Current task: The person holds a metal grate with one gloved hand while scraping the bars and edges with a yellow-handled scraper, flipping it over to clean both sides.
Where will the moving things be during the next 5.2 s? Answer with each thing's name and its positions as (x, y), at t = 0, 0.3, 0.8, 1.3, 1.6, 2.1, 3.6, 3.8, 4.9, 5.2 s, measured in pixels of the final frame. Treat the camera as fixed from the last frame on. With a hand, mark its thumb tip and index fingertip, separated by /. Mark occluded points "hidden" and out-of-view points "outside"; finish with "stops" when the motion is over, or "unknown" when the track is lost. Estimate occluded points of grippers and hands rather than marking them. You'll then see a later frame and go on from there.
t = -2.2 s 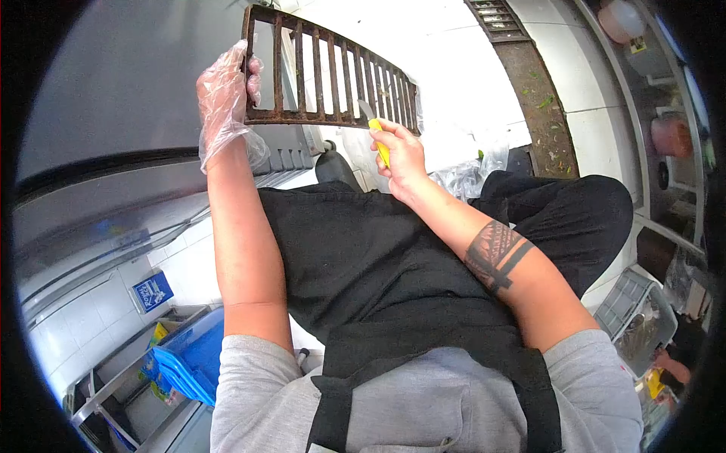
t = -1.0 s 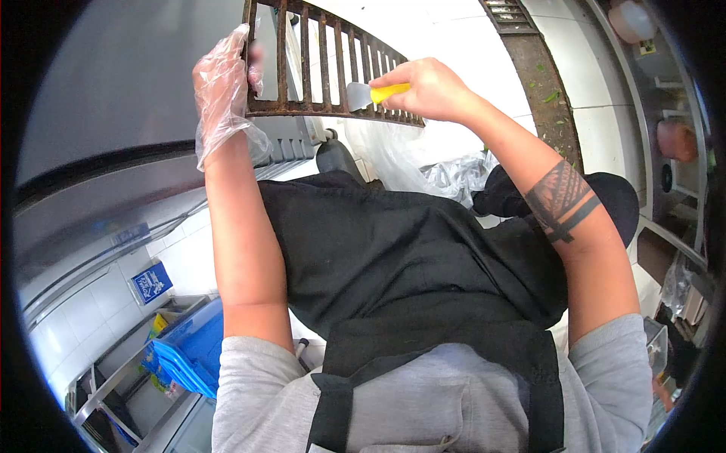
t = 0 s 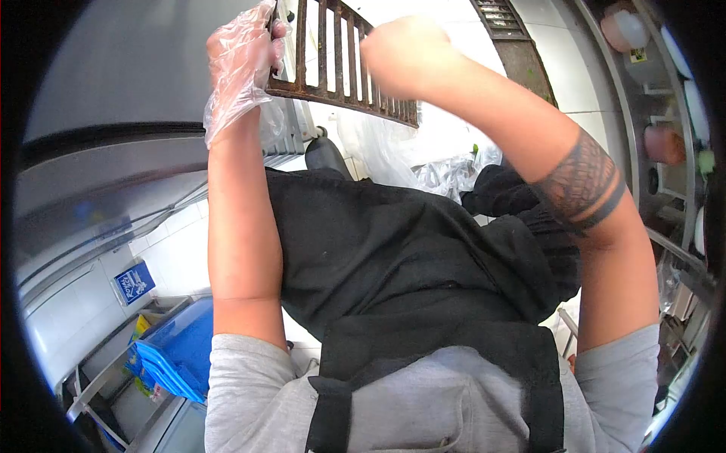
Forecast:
rusty metal drain grate: (344, 57) (349, 56) (353, 53) (358, 52) (354, 54) (347, 39) (345, 33) (353, 31) (369, 45) (361, 37)
yellow-handled scraper: (384, 83) (386, 81) (415, 74) (413, 86) (420, 103) (369, 80) (356, 76) (361, 79) (377, 112) (385, 83)
left hand: (272, 4)/(282, 18) outside/(288, 18) outside/(290, 18) outside/(291, 14) outside/(287, 16) outside/(294, 17) outside/(289, 6) outside/(296, 3) outside/(310, 0) outside/(307, 3)
right hand: (400, 79)/(389, 68) (415, 81)/(396, 77) (419, 78)/(422, 70) (418, 97)/(422, 88) (424, 110)/(426, 107) (396, 86)/(378, 74) (381, 84)/(362, 74) (383, 91)/(369, 80) (375, 124)/(372, 115) (400, 94)/(395, 71)

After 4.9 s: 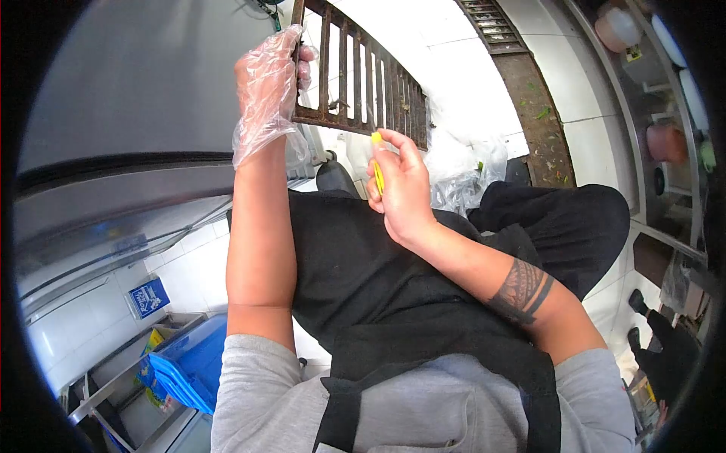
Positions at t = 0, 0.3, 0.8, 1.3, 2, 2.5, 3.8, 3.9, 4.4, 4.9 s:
rusty metal drain grate: (363, 79) (355, 72) (357, 69) (355, 91) (363, 87) (368, 70) (383, 69) (384, 65) (388, 69) (391, 72)
yellow-handled scraper: (375, 140) (379, 115) (360, 104) (365, 101) (423, 122) (416, 53) (451, 43) (454, 38) (451, 41) (448, 44)
left hand: (300, 30)/(307, 39) (299, 32)/(304, 42) (300, 29)/(308, 36) (310, 30)/(318, 40) (305, 32)/(309, 45) outside/(325, 28) outside/(371, 14) outside/(373, 9) outside/(384, 17) outside/(390, 16)
right hand: (374, 152)/(372, 142) (392, 125)/(387, 102) (379, 106)/(362, 94) (392, 89)/(376, 77) (438, 137)/(433, 124) (428, 60)/(418, 44) (461, 46)/(444, 28) (467, 38)/(465, 28) (462, 42)/(466, 34) (457, 45)/(464, 37)

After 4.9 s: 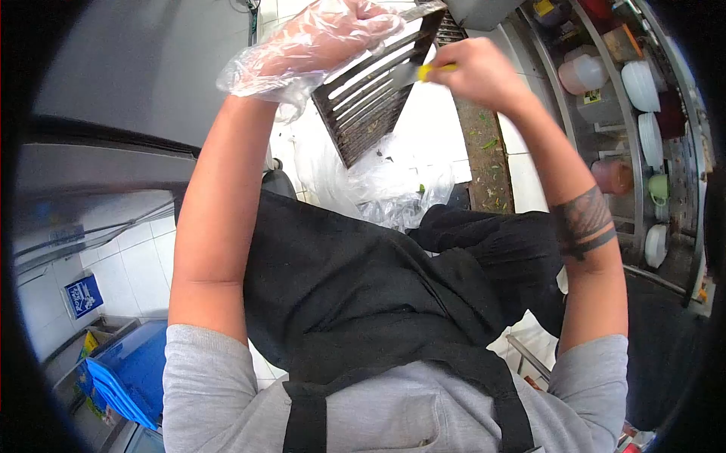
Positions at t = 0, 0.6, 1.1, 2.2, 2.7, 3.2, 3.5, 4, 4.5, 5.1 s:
rusty metal drain grate: (372, 91) (371, 97) (370, 101) (368, 95) (365, 98) (370, 92) (366, 86) (364, 88) (360, 81) (366, 70)
yellow-handled scraper: (423, 72) (404, 84) (402, 96) (366, 115) (365, 114) (359, 124) (351, 128) (367, 120) (362, 111) (350, 110)
left hand: (398, 22)/(384, 37) (406, 29)/(397, 40) (397, 35)/(399, 48) (406, 26)/(396, 43) (412, 31)/(419, 49) (390, 27)/(388, 38) (384, 9)/(375, 28) (382, 8)/(372, 34) (376, 4)/(367, 25) (360, 4)/(351, 16)
right hand: (433, 75)/(440, 68) (419, 84)/(420, 79) (415, 97)/(420, 93) (383, 117)/(383, 110) (379, 119)/(384, 113) (366, 136)/(374, 134) (353, 143)/(362, 139) (375, 131)/(384, 125) (377, 121)/(379, 115) (353, 118)/(365, 118)

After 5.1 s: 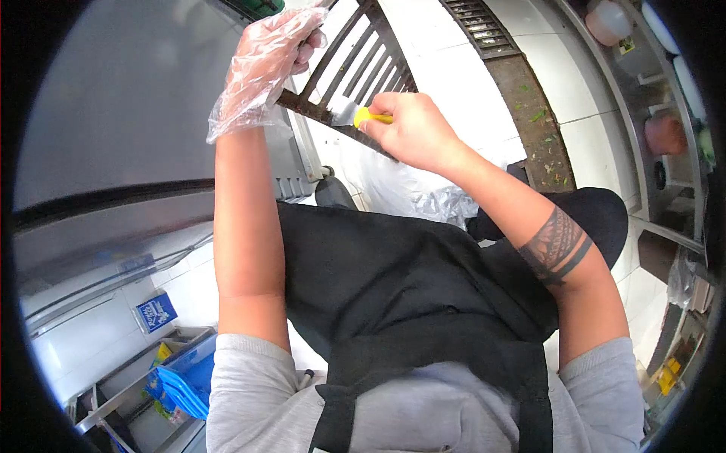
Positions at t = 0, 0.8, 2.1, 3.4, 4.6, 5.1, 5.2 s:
rusty metal drain grate: (357, 75) (356, 74) (347, 84) (349, 86) (368, 91) stops
yellow-handled scraper: (361, 116) (351, 125) (363, 115) (359, 112) (382, 84) (411, 67) (408, 72)
left hand: (323, 14)/(324, 27) (305, 12)/(310, 17) (319, 13)/(315, 34) (320, 14)/(316, 35) (356, 10)/(351, 30) (346, 13)/(344, 33) (338, 14)/(335, 37)
right hand: (366, 124)/(380, 119) (352, 138)/(359, 130) (368, 125)/(375, 113) (366, 118)/(377, 121) (391, 82)/(389, 80) (421, 63)/(420, 68) (418, 71)/(416, 74)

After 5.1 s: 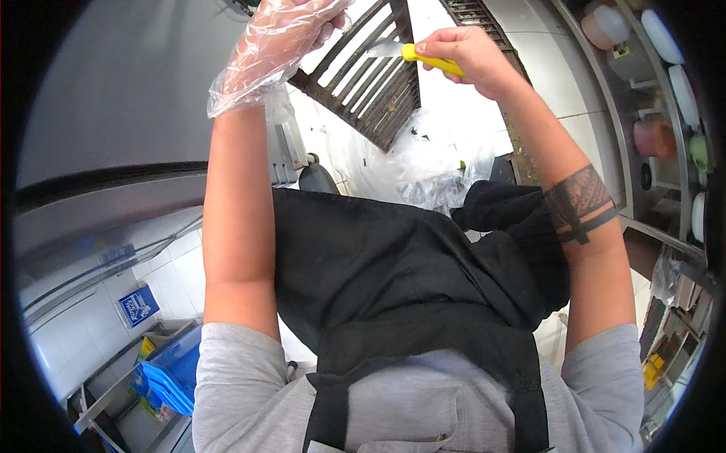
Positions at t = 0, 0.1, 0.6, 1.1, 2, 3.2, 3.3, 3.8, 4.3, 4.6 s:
rusty metal drain grate: (366, 72) (365, 73) (352, 77) (367, 68) (403, 57) (405, 57) (405, 51) (403, 56) (369, 59) (365, 60)
yellow-handled scraper: (410, 53) (407, 58) (387, 75) (370, 98) (412, 112) (413, 38) (415, 45) (413, 28) (393, 60) (384, 41)
left hand: outside/(348, 14) outside/(338, 18) outside/(327, 13) (345, 7)/(354, 10) (400, 6)/outside (396, 15)/(386, 6) (398, 12)/(387, 4) (388, 20)/(381, 10) (337, 13)/(335, 5) (339, 15)/(343, 11)
right hand: (421, 50)/(418, 55) (417, 58)/(414, 61) (392, 89)/(393, 70) (393, 120)/(394, 104) (436, 130)/(440, 126) (426, 67)/(433, 63) (429, 68)/(435, 62) (427, 45)/(431, 37) (399, 68)/(406, 61) (389, 46)/(402, 44)

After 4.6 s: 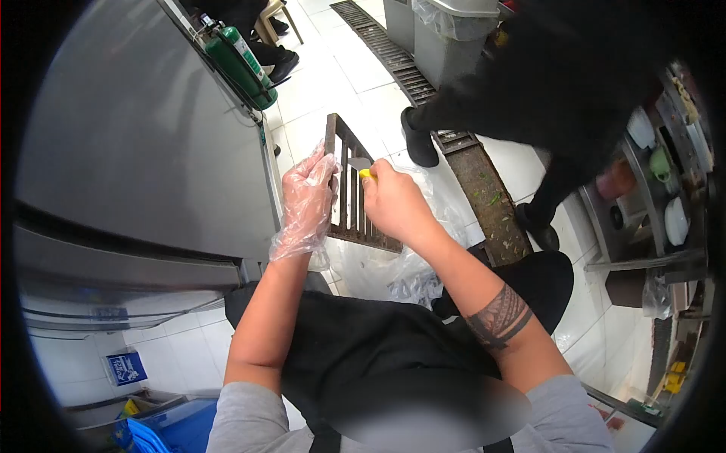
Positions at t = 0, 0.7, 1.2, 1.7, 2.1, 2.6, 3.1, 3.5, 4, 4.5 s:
rusty metal drain grate: (353, 190) (352, 189) (351, 184) (349, 193) (346, 189) (350, 180) (354, 175) (354, 172) (353, 179) (347, 186)
yellow-handled scraper: (365, 172) (365, 158) (368, 159) (364, 156) (361, 156) (360, 148) (360, 141) (362, 133) (372, 137) (358, 133)
left hand: (334, 156)/(336, 150) (333, 155)/(338, 165) (327, 151)/(332, 168) (326, 159)/(329, 161) (324, 164)/(322, 164) (322, 147)/(323, 174) (318, 148)/(319, 177) (320, 146)/(321, 173) (310, 148)/(311, 172) (318, 150)/(320, 171)
right hand: (369, 177)/(378, 173) (369, 173)/(375, 163) (364, 161)/(365, 156) (364, 163)/(370, 163) (363, 158)/(369, 153) (362, 154)/(367, 144) (359, 145)/(363, 139) (359, 139)/(367, 136) (374, 146)/(375, 140) (364, 140)/(371, 139)

